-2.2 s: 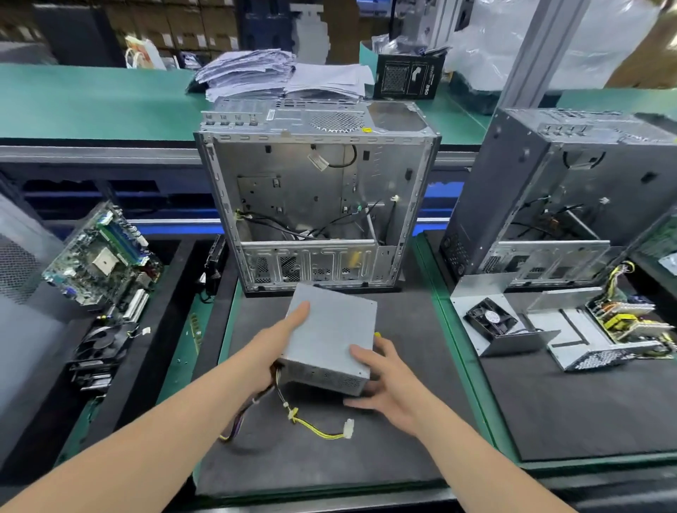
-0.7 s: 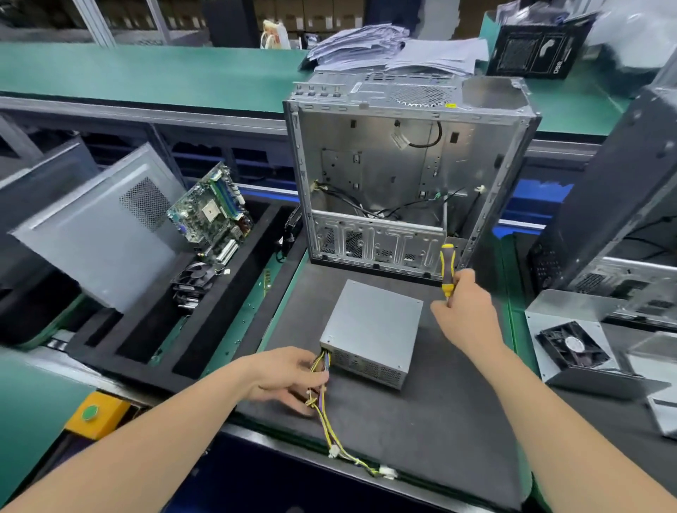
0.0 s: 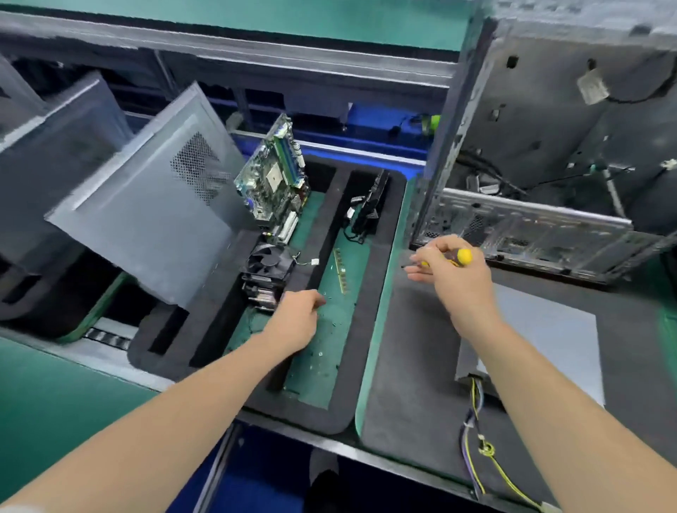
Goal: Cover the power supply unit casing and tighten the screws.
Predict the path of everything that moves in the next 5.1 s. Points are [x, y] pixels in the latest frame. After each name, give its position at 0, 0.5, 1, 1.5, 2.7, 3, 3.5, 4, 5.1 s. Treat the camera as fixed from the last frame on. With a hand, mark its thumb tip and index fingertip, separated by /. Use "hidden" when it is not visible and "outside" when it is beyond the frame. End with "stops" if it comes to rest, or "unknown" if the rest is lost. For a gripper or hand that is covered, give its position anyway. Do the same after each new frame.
yellow and grey screwdriver: [444, 260] [455, 253] [507, 255] [657, 248] [636, 247] [627, 250] [638, 253] [649, 254] [588, 252]
small screw: hidden hidden hidden [526, 277] [519, 270] [516, 271] [523, 263] [529, 257] [511, 283]
left hand: [306, 309]/[319, 299] [329, 303]/[332, 285] [349, 270]/[353, 266] [521, 280]/[498, 262] [506, 272]/[494, 263] [504, 273]/[492, 264] [511, 271]/[489, 259] [521, 268]/[492, 253] [492, 290]/[498, 269]
right hand: [419, 256]/[421, 259] [431, 244]/[433, 250] [487, 249]/[496, 247] [634, 225]/[648, 247] [604, 229]/[626, 243] [595, 234]/[613, 248] [616, 232]/[633, 250] [619, 233]/[640, 253] [561, 235]/[584, 252]

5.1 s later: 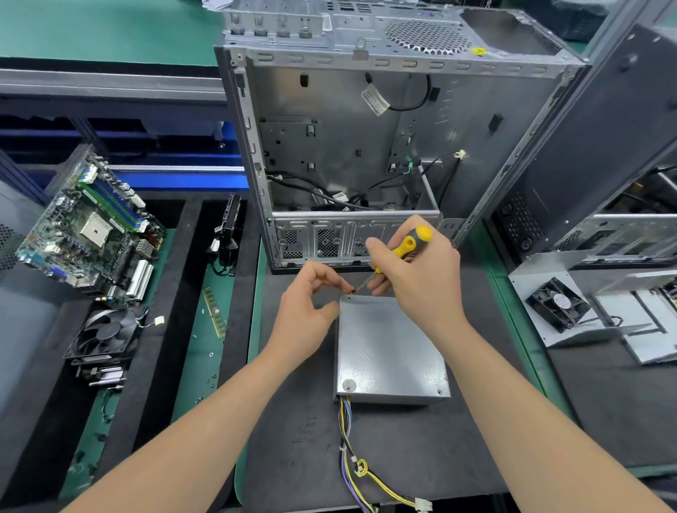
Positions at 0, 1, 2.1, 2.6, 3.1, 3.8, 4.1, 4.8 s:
yellow and grey screwdriver: [397, 254] [368, 246] [382, 245] [387, 249] [388, 245] [385, 255] [384, 253] [368, 256]
small screw: [352, 293] [352, 293] [337, 281] [345, 293] [347, 290] [349, 297] stops
left hand: [339, 304]/[337, 283] [357, 300]/[344, 282] [333, 286]/[327, 272] [342, 295]/[334, 281] [324, 280]/[333, 273] [339, 302]/[348, 293] [348, 300]/[350, 295] [346, 302]/[350, 295]
right hand: [374, 242]/[396, 253] [332, 241]/[373, 251] [390, 211]/[394, 227] [391, 235]/[392, 228] [393, 230]/[396, 224] [389, 240]/[391, 235] [387, 239]/[389, 233] [354, 239]/[390, 236]

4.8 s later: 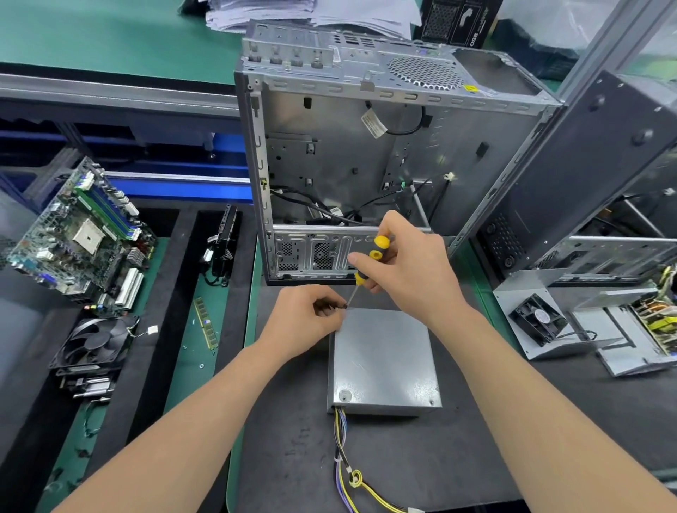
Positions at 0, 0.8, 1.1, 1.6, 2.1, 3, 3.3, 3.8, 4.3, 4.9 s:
yellow and grey screwdriver: [367, 269] [353, 271] [356, 271] [356, 269] [358, 272] stops
left hand: [342, 313]/[346, 307] [346, 307]/[342, 310] [347, 306]/[343, 307] [346, 306]/[343, 309] [346, 307]/[342, 307] [348, 303]/[347, 301] [354, 300]/[347, 292] [357, 297]/[358, 292] [355, 294]/[363, 296] [349, 297]/[355, 286]
right hand: [354, 252]/[388, 251] [350, 269]/[346, 267] [328, 254]/[366, 261] [330, 252]/[362, 255] [331, 261]/[358, 265] [335, 261]/[353, 266] [328, 244]/[384, 259] [334, 244]/[374, 265] [344, 265]/[350, 260] [351, 261]/[352, 257]

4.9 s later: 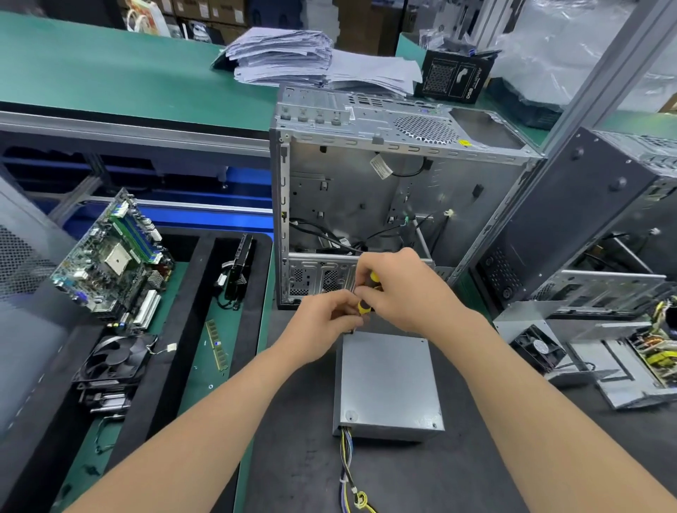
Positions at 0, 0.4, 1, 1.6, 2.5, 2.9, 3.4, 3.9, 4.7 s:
yellow and grey screwdriver: [367, 299] [314, 289] [271, 353] [281, 328] [508, 370] [492, 349] [487, 313] [473, 304] [455, 301]
small screw: hidden hidden hidden [243, 345] [444, 390] [433, 373] [435, 338] [430, 337] [436, 340]
left hand: [356, 321]/[362, 311] [211, 350]/[228, 346] [222, 375]/[213, 374] [240, 347]/[226, 340] [435, 394]/[429, 385] [424, 380]/[420, 369] [433, 344]/[424, 332] [393, 338]/[418, 316] [435, 347]/[428, 327]
right hand: [359, 287]/[360, 283] [318, 284]/[329, 290] [273, 361]/[280, 362] [276, 328]/[281, 325] [516, 354]/[509, 367] [495, 330]/[497, 352] [486, 301]/[490, 318] [465, 294]/[475, 308] [437, 294]/[466, 303]

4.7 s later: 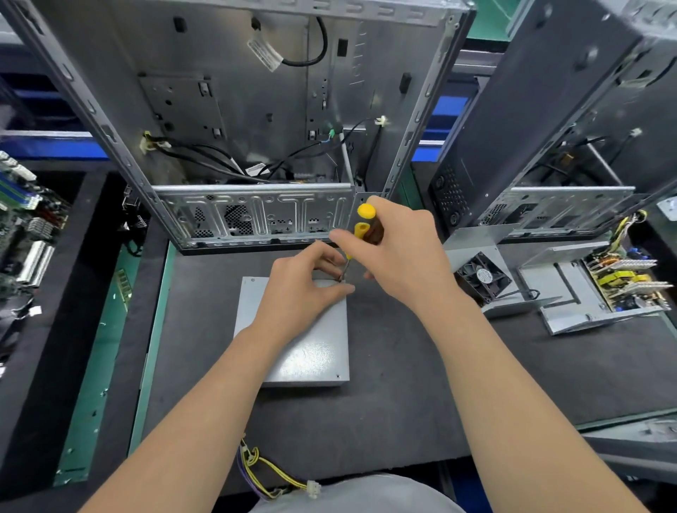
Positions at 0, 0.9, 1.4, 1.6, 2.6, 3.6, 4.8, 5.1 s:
yellow and grey screwdriver: [359, 235] [351, 244] [355, 240] [349, 238] [345, 241] [343, 244] [245, 274] [160, 321]
left hand: [350, 288]/[339, 267] [349, 281]/[342, 268] [353, 282]/[350, 270] [344, 277]/[347, 273] [336, 274]/[348, 270] [343, 279]/[350, 273] [144, 377]/[164, 353] [25, 430]/[62, 401]
right hand: [336, 228]/[373, 237] [322, 228]/[371, 229] [326, 221]/[372, 227] [324, 218]/[346, 230] [339, 239]/[329, 225] [345, 239]/[333, 229] [249, 271]/[270, 276] [172, 325]/[179, 323]

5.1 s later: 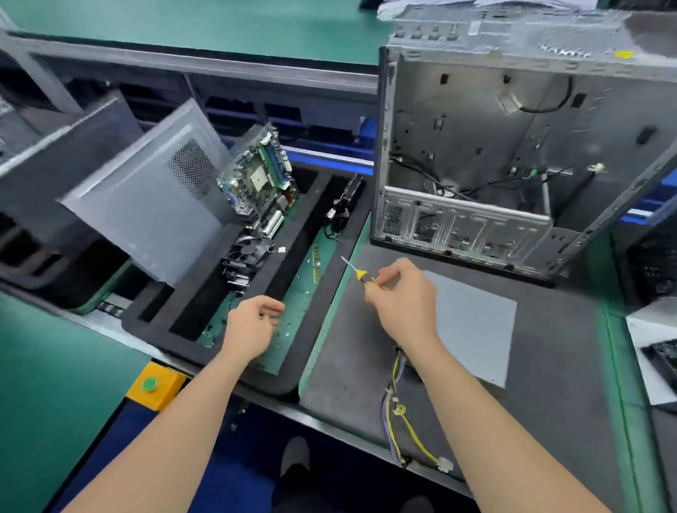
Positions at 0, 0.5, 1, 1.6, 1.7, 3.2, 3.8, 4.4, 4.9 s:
yellow and grey screwdriver: [367, 278] [340, 278] [342, 278] [350, 265] [359, 255] [497, 290] [491, 290] [490, 302] [494, 292]
left hand: [259, 320]/[281, 312] [287, 302]/[301, 292] [292, 305]/[301, 305] [316, 258]/[322, 259] [326, 256]/[328, 257] [417, 283]/[423, 284] [414, 276]/[421, 279] [415, 285]/[424, 289] [411, 292]/[422, 294]
right hand: [372, 284]/[379, 284] [338, 286]/[336, 274] [338, 287]/[338, 275] [350, 269]/[349, 263] [357, 259]/[358, 253] [504, 278]/[499, 293] [501, 281]/[494, 291] [500, 291]/[493, 305] [497, 279]/[493, 294]

